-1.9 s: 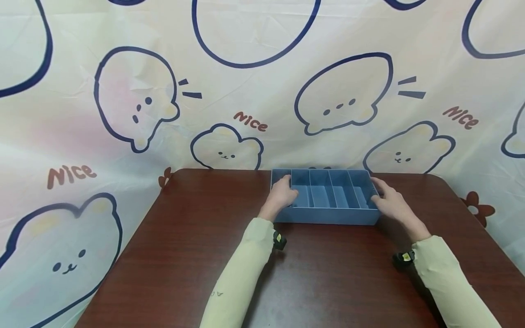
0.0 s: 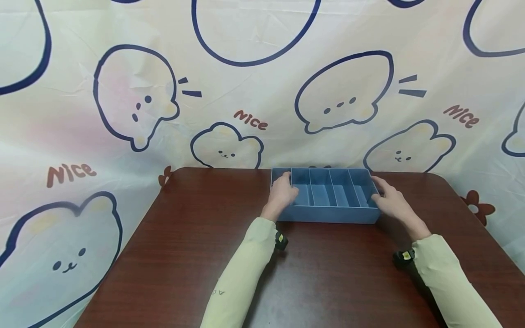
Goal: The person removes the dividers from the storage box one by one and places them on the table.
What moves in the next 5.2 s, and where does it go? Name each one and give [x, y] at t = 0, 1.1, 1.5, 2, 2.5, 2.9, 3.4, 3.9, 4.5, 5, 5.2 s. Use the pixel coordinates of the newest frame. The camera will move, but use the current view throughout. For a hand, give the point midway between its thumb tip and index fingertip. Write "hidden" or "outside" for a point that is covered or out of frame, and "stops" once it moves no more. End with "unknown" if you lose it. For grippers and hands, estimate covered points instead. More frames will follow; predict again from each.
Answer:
left hand: [287, 180] [287, 177] [286, 175] [287, 173] [287, 172] [287, 170] [287, 168] [286, 165] [285, 164] stops

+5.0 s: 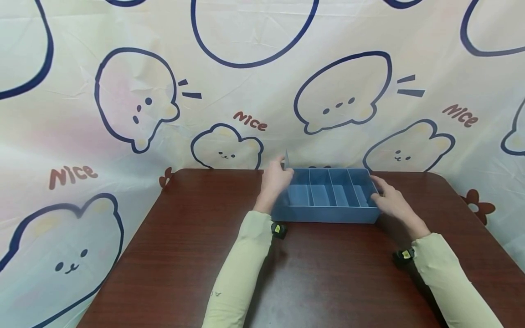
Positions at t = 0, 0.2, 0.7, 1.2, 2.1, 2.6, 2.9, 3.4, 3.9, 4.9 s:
blue plastic divider: [289, 178] [289, 178] [289, 177] [293, 178] [301, 183] [309, 192] [313, 200] [316, 206] [318, 214] [327, 225]
left hand: [282, 162] [282, 162] [280, 161] [278, 164] [285, 172] [296, 178] [301, 184] [307, 190] [312, 198] [324, 211]

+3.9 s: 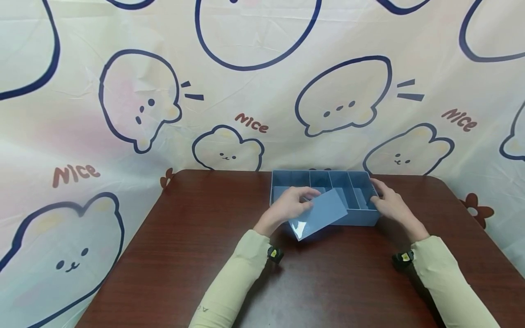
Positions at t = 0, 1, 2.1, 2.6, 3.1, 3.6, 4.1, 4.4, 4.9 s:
blue plastic divider: [318, 215] [327, 227] [338, 244] [338, 246] [343, 248] [349, 252] [350, 252] [351, 254] [351, 257]
left hand: [312, 200] [324, 212] [338, 231] [338, 234] [343, 236] [348, 238] [350, 240] [350, 242] [350, 245]

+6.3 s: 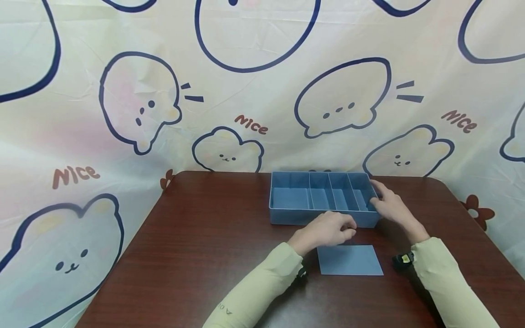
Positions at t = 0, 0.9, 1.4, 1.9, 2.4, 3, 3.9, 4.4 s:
left hand: [351, 231] [344, 218] [338, 209] [329, 199] [321, 191] [313, 186] [308, 182] [307, 181]

